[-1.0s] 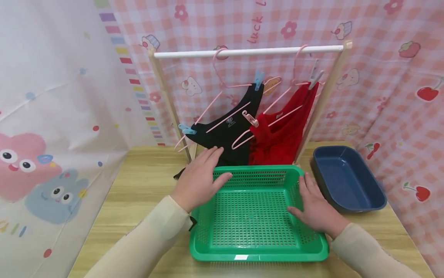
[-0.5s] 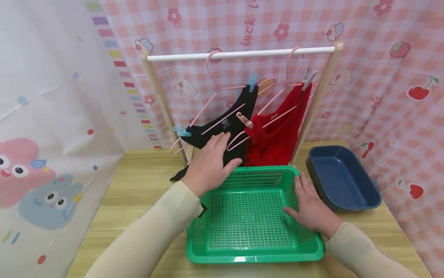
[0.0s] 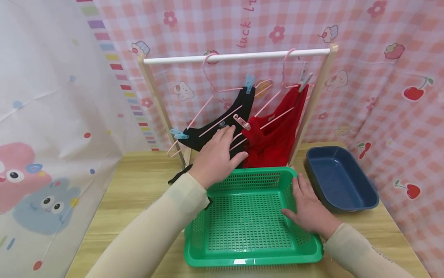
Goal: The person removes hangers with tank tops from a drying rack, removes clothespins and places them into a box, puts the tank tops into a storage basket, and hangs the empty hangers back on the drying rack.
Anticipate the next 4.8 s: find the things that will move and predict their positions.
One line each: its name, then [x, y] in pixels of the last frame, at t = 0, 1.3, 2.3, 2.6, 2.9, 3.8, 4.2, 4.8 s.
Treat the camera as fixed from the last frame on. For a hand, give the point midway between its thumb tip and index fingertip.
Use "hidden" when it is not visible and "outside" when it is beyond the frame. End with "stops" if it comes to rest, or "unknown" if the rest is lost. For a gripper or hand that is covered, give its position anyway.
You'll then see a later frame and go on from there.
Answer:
left hand: [238, 140] [244, 138] [242, 137] [242, 136] [242, 135] [241, 131] stops

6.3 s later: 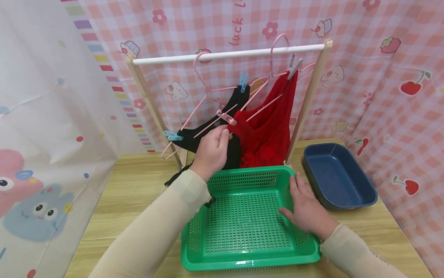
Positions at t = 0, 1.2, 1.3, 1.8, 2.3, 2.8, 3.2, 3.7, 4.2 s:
pink plastic hanger: [266, 96] [263, 101] [263, 102] [261, 106] [261, 112] [260, 117] [259, 121] [257, 125] [256, 128]
red tank top: [267, 133] [266, 136] [266, 136] [266, 139] [266, 141] [266, 143] [265, 144] stops
pink clothespin: [227, 118] [222, 126] [222, 127] [219, 131] [218, 136] [217, 139] [215, 142] [214, 145] [213, 148]
gray clothespin: [293, 66] [291, 73] [291, 73] [289, 78] [288, 85] [287, 90] [285, 94] [282, 99] [280, 102]
left hand: [229, 129] [226, 136] [225, 137] [223, 140] [221, 144] [220, 147] [219, 150] [216, 154] [216, 155]

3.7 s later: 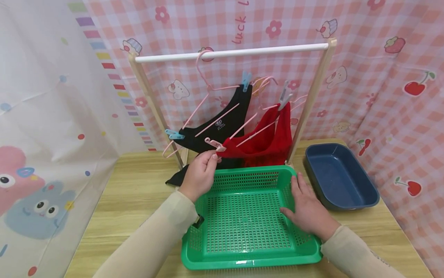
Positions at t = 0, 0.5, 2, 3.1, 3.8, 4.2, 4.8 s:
pink plastic hanger: [259, 124] [258, 127] [255, 132] [254, 134] stops
pink clothespin: [216, 144] [215, 147] [213, 152] [212, 155] stops
gray clothespin: [284, 98] [283, 102] [279, 108] [276, 111] stops
left hand: [218, 153] [218, 155] [216, 159] [215, 161] [215, 163] stops

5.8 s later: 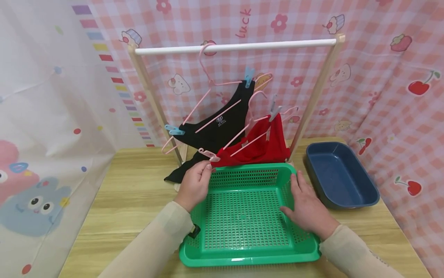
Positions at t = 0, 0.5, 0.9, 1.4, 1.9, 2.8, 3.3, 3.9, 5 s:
pink plastic hanger: [253, 134] [254, 138] [251, 140] [251, 155] [258, 184] [247, 206] [250, 214] [249, 211] [247, 205]
red tank top: [260, 149] [261, 150] [258, 151] [253, 155] [253, 166] [252, 176] [253, 179] [250, 179] [250, 177]
pink clothespin: [209, 155] [209, 159] [202, 165] [196, 176] [196, 195] [187, 212] [190, 215] stops
gray clothespin: [275, 110] [281, 117] [277, 121] [279, 141] [291, 177] [285, 200] [286, 211] [283, 207] [283, 197]
left hand: [213, 163] [212, 165] [206, 167] [198, 178] [199, 195] [192, 210] [188, 216] stops

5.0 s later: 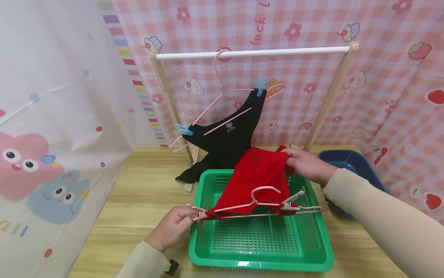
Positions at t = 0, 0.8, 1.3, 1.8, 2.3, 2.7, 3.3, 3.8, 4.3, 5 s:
gray clothespin: [291, 202] [292, 199] [289, 198] [288, 192] [286, 189] [287, 189] [289, 196] [288, 192] stops
right hand: [275, 160] [282, 171] [283, 171] [268, 169] [271, 162] [272, 165] [270, 166] [266, 171] [270, 168] [271, 175]

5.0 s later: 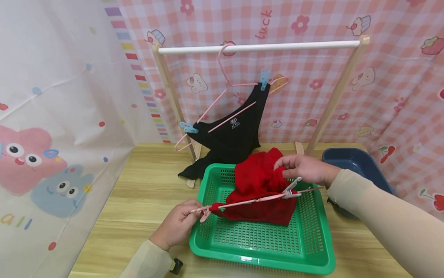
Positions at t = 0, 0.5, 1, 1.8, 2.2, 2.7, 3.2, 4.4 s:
right hand: [274, 173] [273, 170] [273, 170] [274, 167] [273, 167] [275, 172] [274, 179] [265, 177]

